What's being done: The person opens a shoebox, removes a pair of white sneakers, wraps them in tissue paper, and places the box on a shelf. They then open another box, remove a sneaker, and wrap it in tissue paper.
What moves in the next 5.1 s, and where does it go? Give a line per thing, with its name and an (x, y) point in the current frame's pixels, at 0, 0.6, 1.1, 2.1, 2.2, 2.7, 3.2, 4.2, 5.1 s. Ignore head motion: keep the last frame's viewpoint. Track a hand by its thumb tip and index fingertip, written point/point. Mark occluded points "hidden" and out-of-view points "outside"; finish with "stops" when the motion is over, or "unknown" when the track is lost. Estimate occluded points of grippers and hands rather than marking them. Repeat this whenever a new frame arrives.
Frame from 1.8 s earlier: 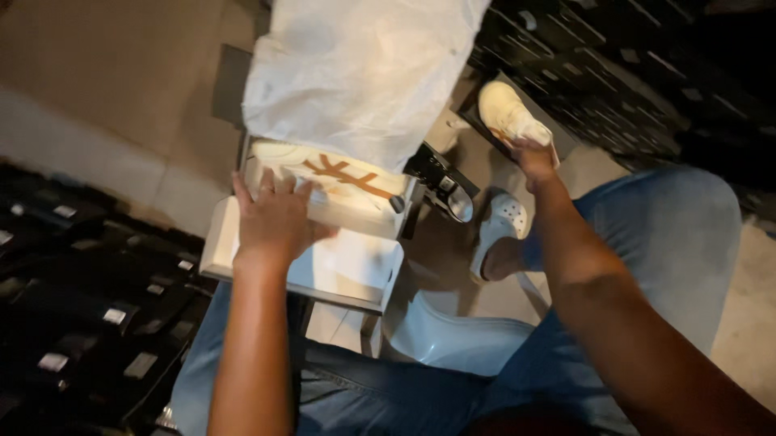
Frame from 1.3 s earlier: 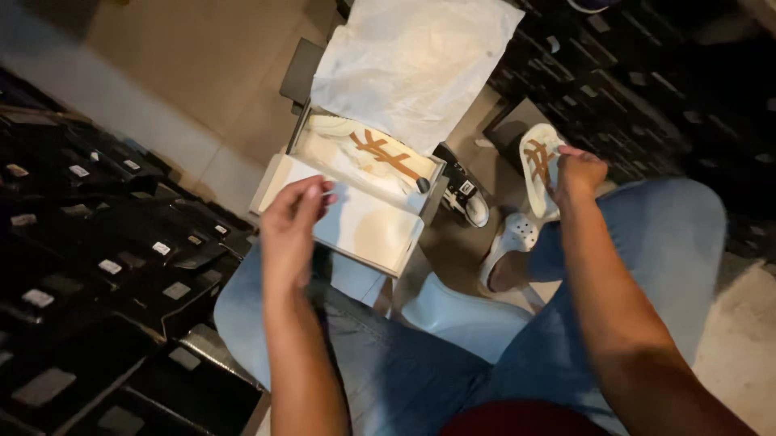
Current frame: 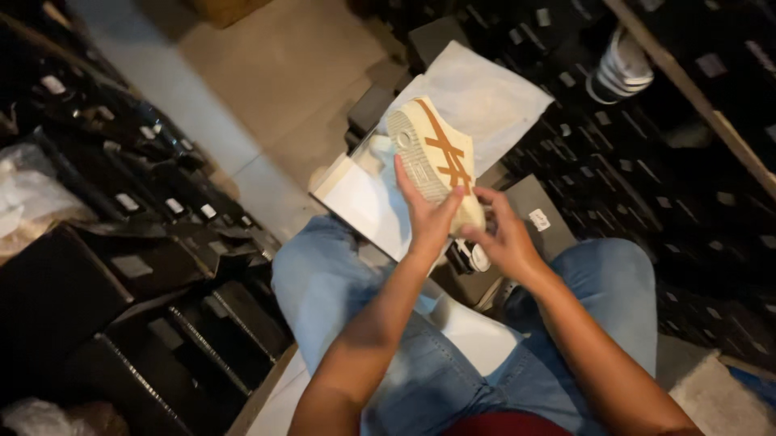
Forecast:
cream sneaker with brown stripes: (436, 163) (408, 172) (399, 177) stops
left hand: (471, 195)/(401, 161) (348, 155)/(331, 151) (356, 157)/(347, 151) (440, 219)/(414, 163) (441, 219)/(413, 162) (439, 223)/(418, 183) (437, 226)/(398, 178) (343, 178)/(307, 162) (344, 155)/(344, 148)
right hand: (462, 237)/(473, 197) (446, 227)/(445, 199) (436, 234)/(431, 213) (443, 209)/(445, 213) (445, 201)/(441, 204) (457, 194)/(435, 177) (456, 225)/(455, 236) (494, 251)/(482, 241) (506, 121)/(515, 123)

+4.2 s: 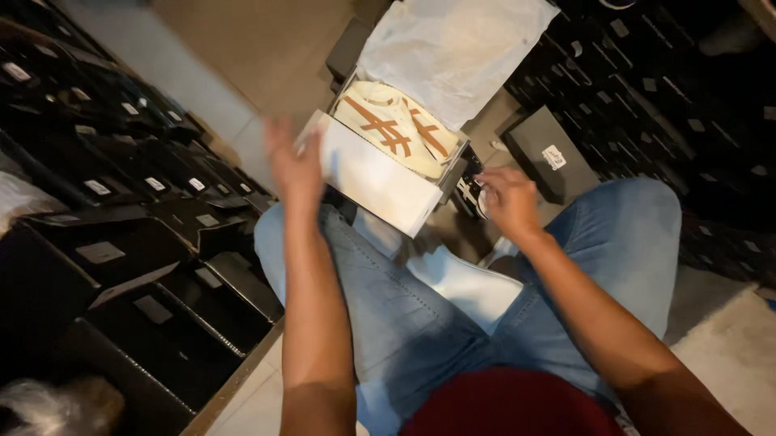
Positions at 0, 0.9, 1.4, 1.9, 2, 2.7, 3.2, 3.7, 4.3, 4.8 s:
white tissue paper: (458, 55) (453, 37) (436, 45) (389, 144) (388, 144) (386, 143) (383, 151) (375, 146) (357, 143) (355, 159)
left hand: (313, 132)/(275, 118) (312, 106)/(312, 99) (303, 97)/(314, 93) (273, 96)/(297, 100) (283, 98)/(289, 105) (363, 67)/(360, 77) (347, 69)/(349, 82) (428, 166)/(390, 106) (419, 163)/(368, 112) (428, 165)/(360, 121)
right hand: (488, 194)/(475, 185) (498, 42)/(510, 42) (463, 86)/(469, 71) (404, 209)/(388, 203) (404, 214)/(390, 208) (469, 146)/(445, 133) (456, 153)/(449, 148) (464, 165)/(463, 156) (417, 132)/(401, 108) (358, 115)/(350, 83)

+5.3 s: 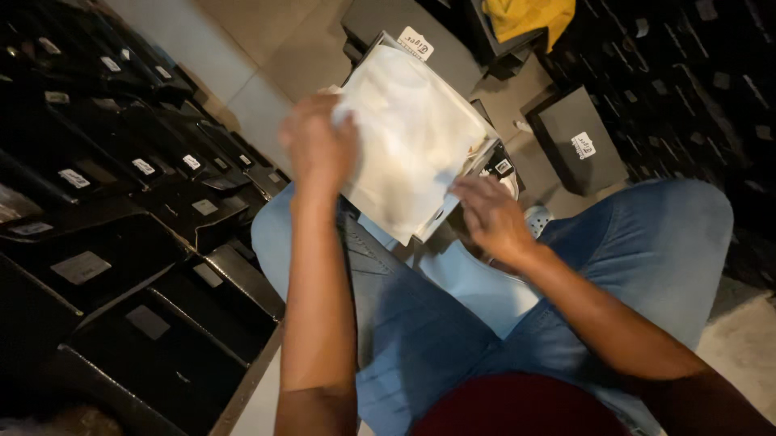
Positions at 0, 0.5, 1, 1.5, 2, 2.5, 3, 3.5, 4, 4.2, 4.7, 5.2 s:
white tissue paper: (403, 143) (399, 142) (402, 136) (409, 136) (427, 136) (427, 133) (432, 143) (434, 141) (435, 112) (437, 99) (438, 89) (431, 100)
open shoebox with white interior: (403, 145) (403, 145) (399, 140) (403, 140) (426, 138) stops
left hand: (350, 125)/(340, 110) (313, 106)/(310, 106) (344, 110)/(335, 115) (357, 117)/(327, 95) (371, 125)/(356, 118) (367, 129)/(345, 111) (379, 133)/(346, 119) (384, 138)/(370, 141) (372, 63)/(368, 61) (373, 47)/(369, 50) (377, 61)/(360, 67) (371, 87)/(347, 69)
right hand: (468, 214)/(454, 201) (401, 247)/(398, 233) (446, 199)/(462, 198) (440, 205)/(462, 172) (489, 167)/(493, 158) (477, 164)/(485, 160) (499, 164)/(496, 164) (494, 166)/(507, 155) (493, 167)/(520, 125) (500, 152)/(517, 125) (500, 153)/(504, 146) (488, 156)/(502, 153)

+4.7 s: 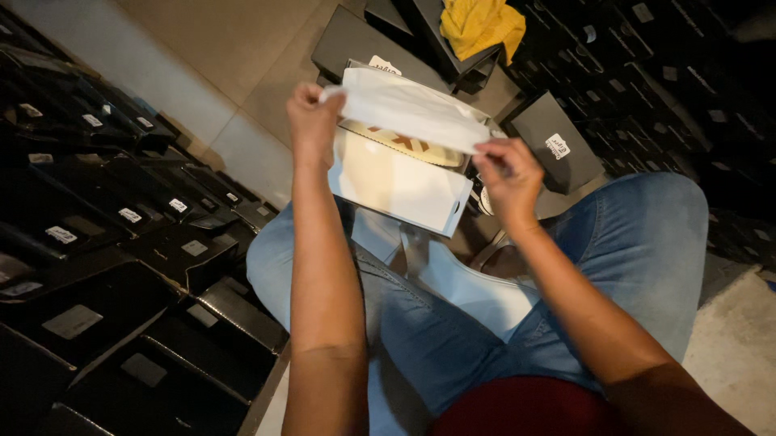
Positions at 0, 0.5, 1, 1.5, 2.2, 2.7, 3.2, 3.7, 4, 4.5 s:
left hand: (346, 92)/(330, 99) (344, 116)/(319, 102) (344, 86)/(328, 74) (345, 103)/(329, 78) (340, 100)/(316, 86) (334, 117)/(339, 95) (317, 137)/(319, 126) (334, 127)/(325, 111) (328, 120)/(321, 102) (351, 119)/(296, 89)
right hand: (473, 164)/(476, 157) (464, 168)/(477, 163) (463, 163)/(474, 169) (474, 150)/(484, 152) (454, 174)/(461, 176) (455, 173)/(467, 167) (445, 182)/(460, 157) (448, 176)/(461, 155) (451, 180)/(465, 158) (477, 173)/(477, 166)

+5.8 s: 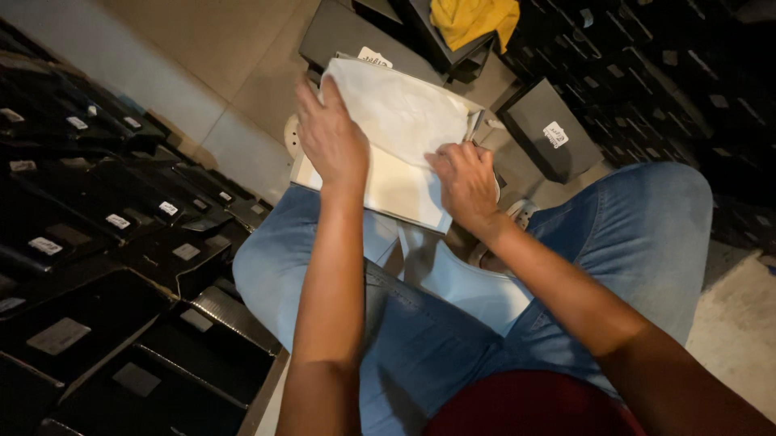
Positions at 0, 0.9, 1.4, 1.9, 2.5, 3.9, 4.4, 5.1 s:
white tissue paper: (398, 113) (396, 113) (396, 112) (397, 110) (396, 111) (400, 112) (406, 101) (412, 85)
left hand: (329, 131)/(327, 85) (331, 126)/(311, 100) (380, 152)/(388, 149) (369, 152)/(379, 150) (351, 132)/(360, 130) (323, 64)/(320, 81) (333, 85)/(341, 60) (345, 47)/(341, 55)
right hand: (444, 170)/(429, 161) (444, 173)/(448, 183) (442, 189)/(431, 174) (426, 185)/(412, 170) (420, 176)/(418, 166) (483, 136)/(486, 140) (475, 133)/(488, 127) (487, 121)/(495, 115)

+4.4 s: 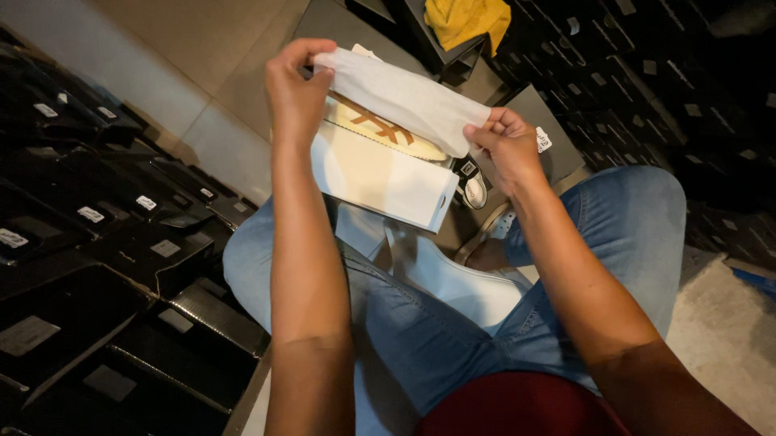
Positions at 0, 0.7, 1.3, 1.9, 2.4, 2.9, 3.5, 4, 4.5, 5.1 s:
white tissue paper: (400, 99) (407, 83) (404, 90) (398, 94) (397, 110) (393, 111) (395, 117) (394, 118) (397, 117) (397, 112)
left hand: (327, 80)/(336, 55) (341, 41)/(337, 50) (393, 94)/(384, 111) (366, 83)/(375, 80) (411, 109)/(397, 61) (425, 144)/(399, 91) (415, 146)/(358, 86) (421, 148)/(355, 82) (414, 158)/(350, 85) (347, 129)/(353, 134)
right hand: (467, 134)/(480, 128) (478, 123)/(487, 117) (473, 139)/(486, 134) (460, 151)/(473, 149) (452, 163)/(456, 165) (478, 166)/(470, 129) (457, 167)/(451, 156) (432, 156)/(439, 118) (446, 163)/(447, 139) (438, 175)/(426, 177)

